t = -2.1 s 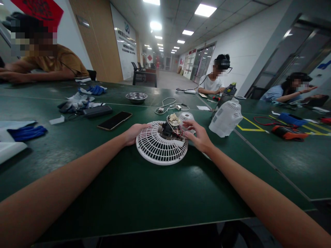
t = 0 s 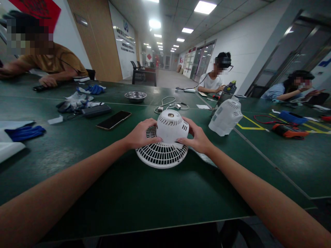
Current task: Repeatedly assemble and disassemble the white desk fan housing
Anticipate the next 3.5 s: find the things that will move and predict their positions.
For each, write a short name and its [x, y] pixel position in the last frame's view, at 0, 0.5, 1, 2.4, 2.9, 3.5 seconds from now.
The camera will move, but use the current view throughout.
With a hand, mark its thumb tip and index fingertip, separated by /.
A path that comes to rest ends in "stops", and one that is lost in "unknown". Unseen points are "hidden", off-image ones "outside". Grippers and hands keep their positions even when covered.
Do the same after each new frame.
left hand: [162, 139]/[162, 127] [162, 140]/[162, 127] [161, 139]/[161, 125] [163, 147]/[158, 109] [164, 145]/[162, 111] [157, 131]/[157, 113]
right hand: [178, 141]/[178, 117] [174, 141]/[176, 119] [175, 139]/[177, 114] [175, 143]/[178, 115] [176, 146]/[174, 116] [183, 136]/[181, 117]

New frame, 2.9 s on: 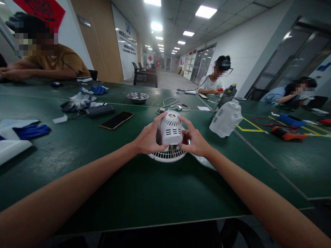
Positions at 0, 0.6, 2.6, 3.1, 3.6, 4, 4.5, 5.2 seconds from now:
round white fan grille with motor: [167, 147] [166, 141] [173, 126] [176, 128] [172, 126] stops
white vented motor cover: [171, 129] [174, 126] [181, 128] [201, 118] [206, 125] [207, 126] [207, 126] hidden
stack of white motor covers: [226, 119] [226, 119] [226, 119] [226, 119] [226, 119] [229, 118] [236, 110] [223, 111]
left hand: [167, 145]/[166, 112] [160, 132]/[161, 114] [159, 130]/[159, 128] [161, 130]/[161, 129] stops
right hand: [179, 146]/[178, 117] [186, 137]/[183, 118] [190, 124]/[181, 127] [201, 121]/[202, 114] [207, 127]/[212, 117] [224, 122]/[240, 114] [223, 118]/[238, 118] [215, 119]/[229, 115]

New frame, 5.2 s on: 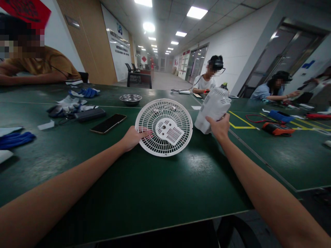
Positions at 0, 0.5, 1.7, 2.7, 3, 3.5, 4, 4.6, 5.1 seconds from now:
round white fan grille with motor: [164, 127] [164, 128] [164, 128] [164, 127] [165, 128] [165, 127] [164, 125] [156, 143] [157, 144]
white vented motor cover with QR sticker: hidden hidden hidden [189, 123] [181, 121] stops
stack of white motor covers: [213, 110] [221, 114] [222, 112] [214, 118] stops
left hand: [152, 132]/[152, 132] [151, 132]/[151, 132] [151, 132]/[151, 132] [151, 132]/[151, 132] [151, 132]/[151, 132] [151, 131]/[151, 132] [143, 120]/[147, 125] [143, 128]/[145, 128] [145, 127]/[147, 126]
right hand: [207, 118]/[221, 113] [219, 117]/[231, 113] [224, 111]/[235, 106] [187, 126]/[192, 119] [185, 132]/[192, 131] [180, 126]/[174, 132] [181, 124]/[182, 124] [170, 143]/[174, 133] [183, 132]/[187, 117]

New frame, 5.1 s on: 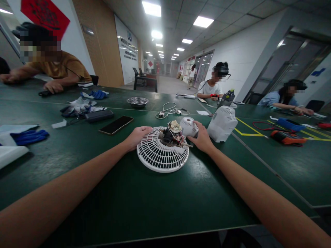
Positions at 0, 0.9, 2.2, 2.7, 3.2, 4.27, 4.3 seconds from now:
round white fan grille with motor: [163, 148] [163, 148] [163, 156] [163, 156] [167, 153] [167, 155] [167, 155]
white vented motor cover with QR sticker: [189, 127] [184, 119] [172, 136] stops
left hand: [152, 130]/[154, 129] [153, 130]/[155, 128] [164, 145]/[165, 136] [165, 146]/[166, 134] [163, 141]/[166, 122] [168, 156]/[167, 121] [168, 154]/[166, 121]
right hand: [189, 136]/[193, 122] [189, 129]/[194, 120] [176, 148]/[178, 121] [176, 148]/[179, 122] [179, 150]/[182, 123] [177, 156]/[179, 122] [177, 155]/[179, 121]

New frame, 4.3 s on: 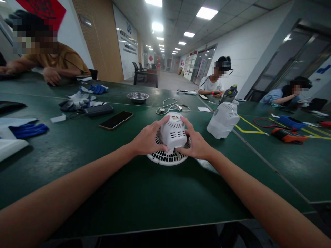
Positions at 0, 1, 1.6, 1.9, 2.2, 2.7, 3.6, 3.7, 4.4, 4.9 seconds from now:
round white fan grille with motor: [167, 151] [166, 142] [169, 128] [171, 127] [172, 130] [171, 130] [168, 129] stops
white vented motor cover with QR sticker: [173, 132] [177, 127] [185, 116] [181, 129] [181, 132] [201, 121] [203, 128] [203, 128] hidden hidden
stack of white motor covers: [223, 121] [223, 121] [223, 121] [223, 121] [223, 121] [223, 121] [224, 119] [224, 119] [212, 115] [229, 115]
left hand: [168, 150]/[167, 116] [148, 120]/[153, 119] [148, 118]/[154, 120] [158, 128]/[159, 125] [159, 129]/[157, 130] [159, 129]/[155, 131] [158, 129]/[154, 129] stops
right hand: [177, 150]/[180, 116] [179, 142]/[188, 114] [188, 128]/[185, 123] [190, 126]/[180, 132] [186, 128]/[178, 133] [196, 126]/[202, 116] [217, 124]/[235, 115] [216, 125]/[234, 117] [205, 120]/[223, 111] [224, 119]/[244, 112]

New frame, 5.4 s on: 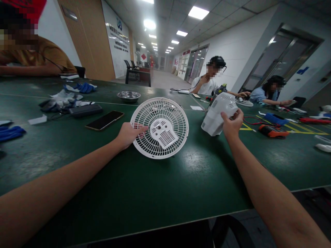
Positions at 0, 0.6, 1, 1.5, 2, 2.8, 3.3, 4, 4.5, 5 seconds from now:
round white fan grille with motor: [160, 128] [160, 128] [160, 128] [160, 129] [160, 128] [158, 124] [161, 133] [155, 141] stops
white vented motor cover: hidden hidden [228, 106] [224, 100] [189, 122] [184, 122] [184, 122] [183, 122] [179, 117] [167, 120]
stack of white motor covers: [219, 114] [219, 115] [219, 115] [214, 119] stops
left hand: [148, 128]/[145, 128] [148, 128]/[145, 128] [148, 128]/[145, 128] [148, 128]/[145, 128] [148, 128]/[145, 129] [145, 124]/[142, 125] [134, 113]/[144, 125] [144, 125]/[147, 125] [144, 125]/[146, 126] [146, 125]/[147, 120]
right hand: [222, 113]/[236, 108] [222, 113]/[236, 107] [223, 112]/[236, 106] [217, 112]/[237, 102] [184, 129]/[193, 123] [175, 126]/[167, 131] unknown

